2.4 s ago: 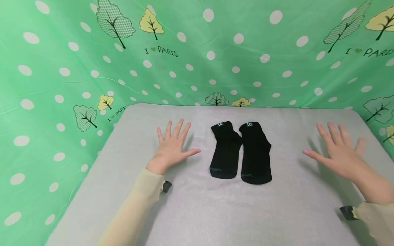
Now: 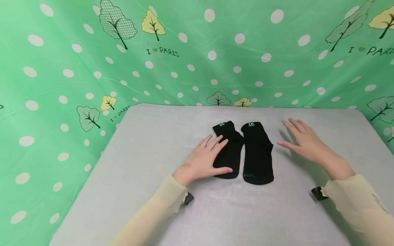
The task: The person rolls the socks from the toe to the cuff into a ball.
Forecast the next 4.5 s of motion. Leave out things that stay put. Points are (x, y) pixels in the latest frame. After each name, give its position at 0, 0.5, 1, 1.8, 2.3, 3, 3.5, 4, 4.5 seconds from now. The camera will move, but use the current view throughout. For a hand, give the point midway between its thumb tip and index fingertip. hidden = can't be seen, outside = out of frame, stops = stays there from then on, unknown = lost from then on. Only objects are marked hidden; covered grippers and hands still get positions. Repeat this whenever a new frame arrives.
black ankle sock: (258, 153) (258, 153) (258, 153) (258, 153) (259, 154) (257, 149) (245, 144) (230, 146) (228, 148)
left hand: (228, 155) (233, 161) (239, 164) (249, 170) (246, 170) (248, 169) (236, 158) (220, 160) (216, 161)
right hand: (280, 131) (272, 132) (267, 131) (260, 130) (261, 126) (258, 123) (249, 116) (232, 118) (232, 125)

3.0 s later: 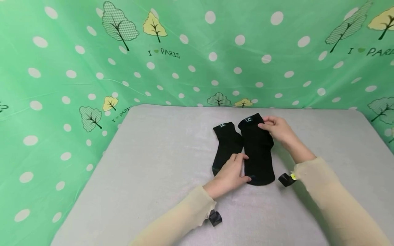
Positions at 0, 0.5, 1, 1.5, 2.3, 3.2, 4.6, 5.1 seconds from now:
black ankle sock: (257, 150) (246, 144) (230, 146) stops
black ankle sock: (228, 146) (228, 146) hidden hidden hidden hidden hidden (226, 164)
left hand: (248, 169) (236, 158) (220, 160) (216, 161) (213, 160) (217, 165) (216, 175) (216, 169)
right hand: (258, 123) (250, 116) (232, 118) (233, 125) (240, 131) (235, 158) (232, 176) (233, 171)

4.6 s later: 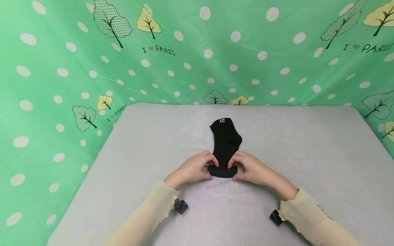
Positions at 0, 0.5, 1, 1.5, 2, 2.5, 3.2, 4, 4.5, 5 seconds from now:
black ankle sock: (225, 148) (225, 146) (225, 144) (225, 144) (226, 143) (226, 143) (226, 142) stops
black ankle sock: hidden (223, 164) (225, 160) (224, 160) (225, 161) (224, 161) (224, 159) (224, 153) stops
left hand: (213, 173) (213, 167) (214, 158) (212, 157) (211, 162) (213, 164) (212, 160) (211, 153) stops
right hand: (229, 175) (230, 169) (234, 163) (234, 162) (234, 163) (232, 166) (233, 163) (234, 156) stops

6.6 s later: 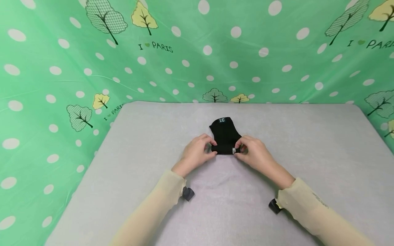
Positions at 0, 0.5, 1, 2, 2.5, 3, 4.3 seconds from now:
left hand: (214, 150) (218, 152) (218, 150) (220, 148) (220, 145) (221, 146) (218, 141)
right hand: (234, 153) (238, 155) (239, 151) (239, 146) (237, 146) (238, 145) (235, 147)

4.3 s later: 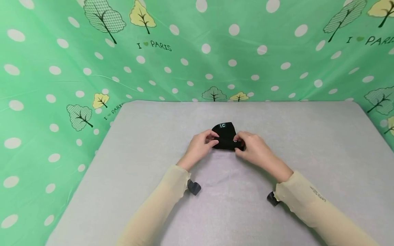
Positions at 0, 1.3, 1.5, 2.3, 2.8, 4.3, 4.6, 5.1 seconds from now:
black ankle sock: (228, 143) (227, 142) (227, 142) (227, 141) (227, 140) (230, 135) (231, 133) (230, 131)
left hand: (217, 139) (216, 139) (216, 138) (217, 138) (217, 140) (219, 129) (219, 127) (219, 124)
right hand: (234, 145) (234, 140) (234, 139) (233, 144) (233, 144) (235, 132) (237, 131) (237, 129)

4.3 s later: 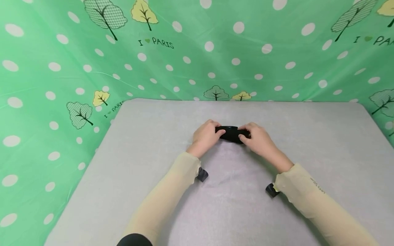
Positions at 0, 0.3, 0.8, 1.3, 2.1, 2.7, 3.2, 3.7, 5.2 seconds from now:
black ankle sock: (232, 135) (233, 133) (232, 131) (231, 129) (231, 128) (234, 133) (234, 134) (231, 127) (230, 129)
left hand: (221, 129) (221, 126) (221, 124) (220, 120) (225, 121) (230, 134) (233, 133) (229, 126) (226, 128)

